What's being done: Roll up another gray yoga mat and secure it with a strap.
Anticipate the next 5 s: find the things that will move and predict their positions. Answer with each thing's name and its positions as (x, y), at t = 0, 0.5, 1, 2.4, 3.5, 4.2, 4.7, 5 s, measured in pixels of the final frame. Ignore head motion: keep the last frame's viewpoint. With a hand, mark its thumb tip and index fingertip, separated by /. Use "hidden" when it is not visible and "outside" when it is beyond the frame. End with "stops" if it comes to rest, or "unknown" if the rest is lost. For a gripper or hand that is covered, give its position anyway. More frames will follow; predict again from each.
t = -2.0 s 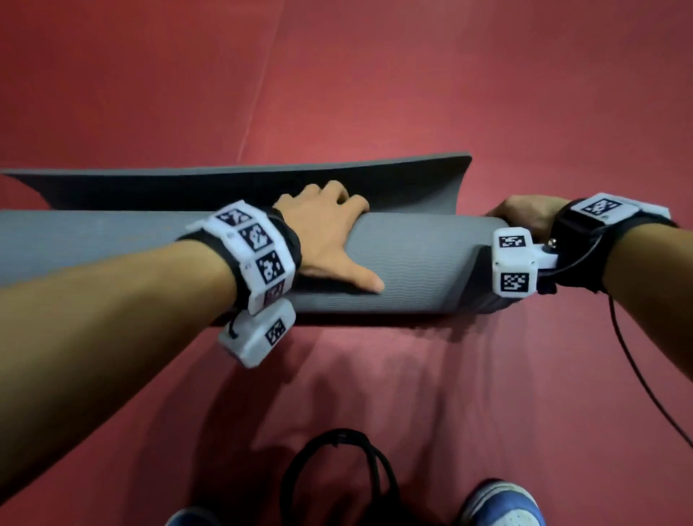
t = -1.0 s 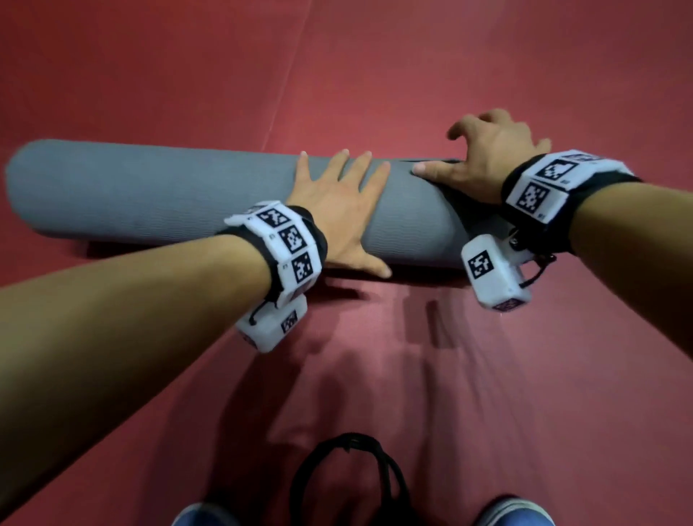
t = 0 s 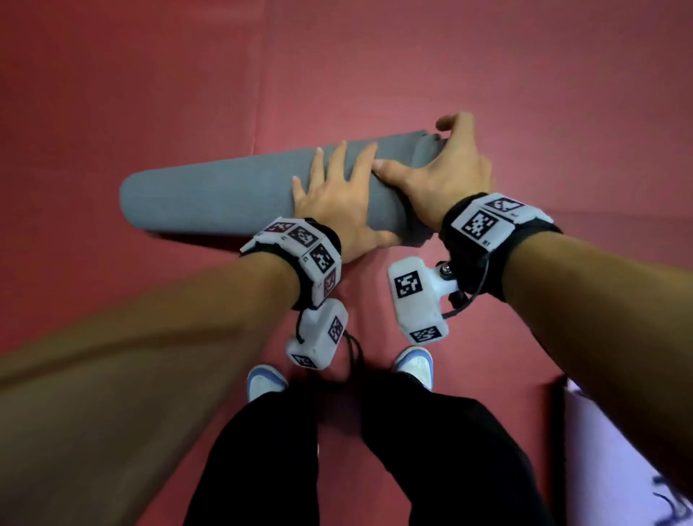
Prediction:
gray yoga mat: (287, 192) (153, 81) outside outside outside (313, 244) (316, 324) (319, 315)
black elastic strap loop: (349, 356) (349, 356) (349, 356) (349, 356) (349, 356) (349, 356) (330, 362) (333, 377)
black elastic strap loop: (349, 356) (349, 356) (349, 356) (349, 356) (349, 356) (349, 356) (330, 362) (334, 373)

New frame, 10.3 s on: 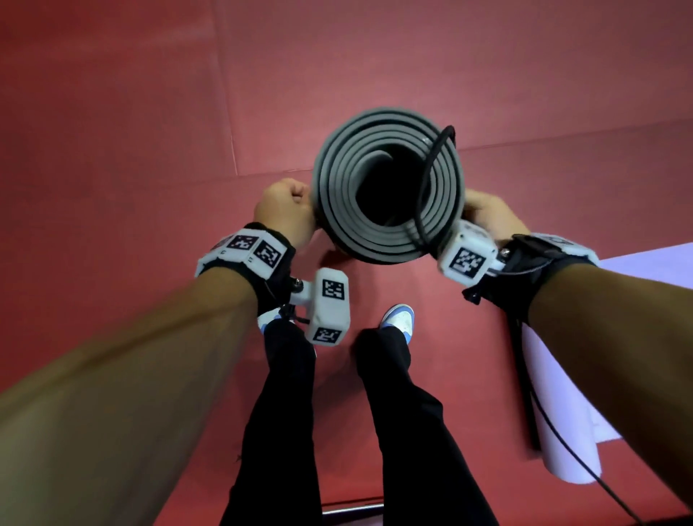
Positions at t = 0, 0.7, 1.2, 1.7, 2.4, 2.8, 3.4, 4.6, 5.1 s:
gray yoga mat: (388, 187) (353, 197) (345, 200) (377, 180) (389, 199) (301, 324) (310, 248) (255, 173) (394, 34)
black elastic strap loop: (433, 187) (365, 186) (336, 155) (331, 223) (362, 196) (354, 208) (372, 250) (286, 152) (438, 58)
left hand: (310, 203)/(315, 206) (336, 169)/(307, 144) (332, 175)/(321, 155) (324, 151)/(351, 151) (340, 156)/(346, 159) (301, 229)/(280, 239) (339, 280)/(299, 248) (257, 134)/(245, 148) (344, 77)/(323, 59)
right hand: (442, 197)/(434, 201) (373, 185)/(397, 144) (356, 164)/(384, 120) (360, 212)/(336, 187) (383, 190)/(408, 121) (362, 173)/(366, 193) (373, 241)/(365, 244) (257, 192)/(276, 168) (368, 142)/(376, 118)

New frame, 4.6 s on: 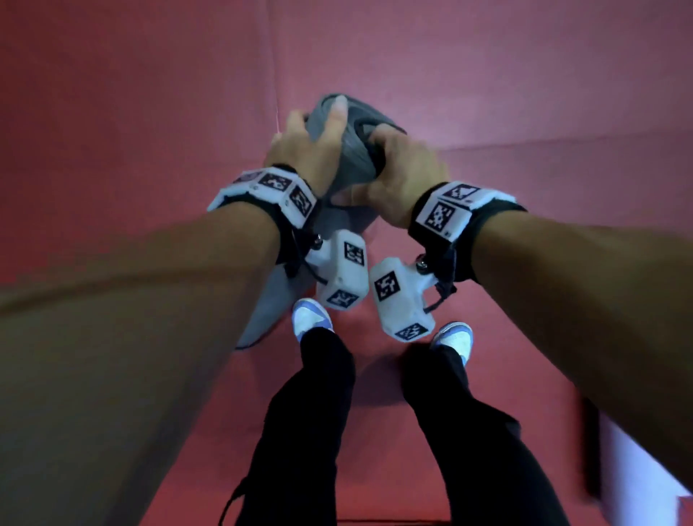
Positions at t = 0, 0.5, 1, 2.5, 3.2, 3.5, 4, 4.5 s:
gray yoga mat: (336, 179) outside outside hidden hidden outside outside outside
black elastic strap loop: (376, 146) (548, 98) outside (608, 76) (561, 121) (527, 167) (515, 161) (425, 304)
left hand: (336, 117)/(312, 134) (591, 27)/outside (686, 125)/(637, 24) outside outside outside outside outside
right hand: (329, 202)/(356, 168) (615, 165)/(637, 116) unknown

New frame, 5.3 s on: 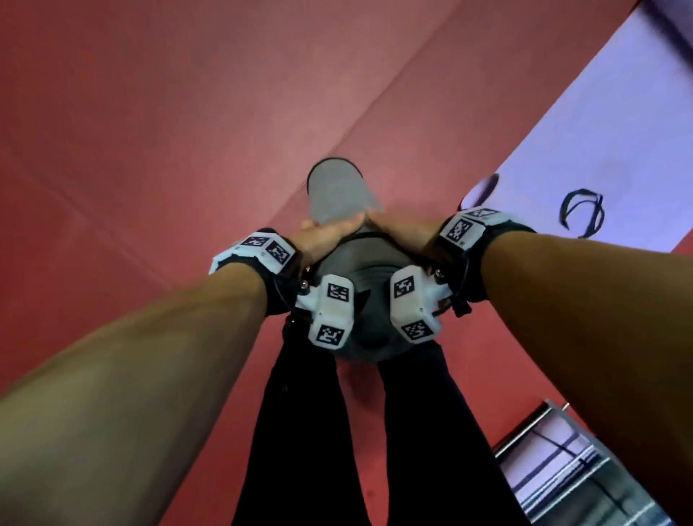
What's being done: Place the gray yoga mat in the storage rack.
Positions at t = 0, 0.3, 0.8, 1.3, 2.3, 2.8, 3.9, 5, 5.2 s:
gray yoga mat: (352, 233) (336, 269) (343, 308) (382, 477) outside outside outside outside outside
left hand: (368, 205)/(342, 239) (355, 272)/(327, 282) (339, 370)/(315, 329) (355, 506)/(344, 453) outside outside outside outside outside
right hand: (376, 216)/(371, 244) (343, 275)/(349, 304) (337, 357)/(360, 349) (380, 512)/(391, 466) outside outside outside outside outside

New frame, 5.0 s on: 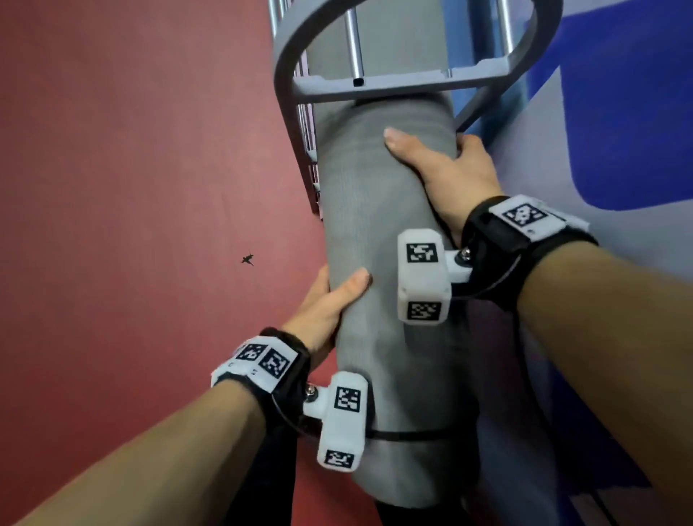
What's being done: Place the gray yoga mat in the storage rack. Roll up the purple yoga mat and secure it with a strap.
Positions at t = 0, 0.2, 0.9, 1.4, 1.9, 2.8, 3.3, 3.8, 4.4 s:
gray yoga mat: (388, 184) (386, 159) (393, 119) (402, 62) (396, 38) (478, 42) (478, 42) hidden hidden
left hand: (377, 270)/(366, 264) (371, 174)/(367, 192) (371, 184)/(380, 199) (400, 162)/(390, 170) (376, 101)/(351, 137) outside outside outside outside
right hand: (391, 133)/(431, 135) (407, 159)/(429, 169) (433, 148)/(417, 186) (434, 115)/(439, 171) (417, 97)/(440, 130) (59, 2)/(65, 32) outside outside outside

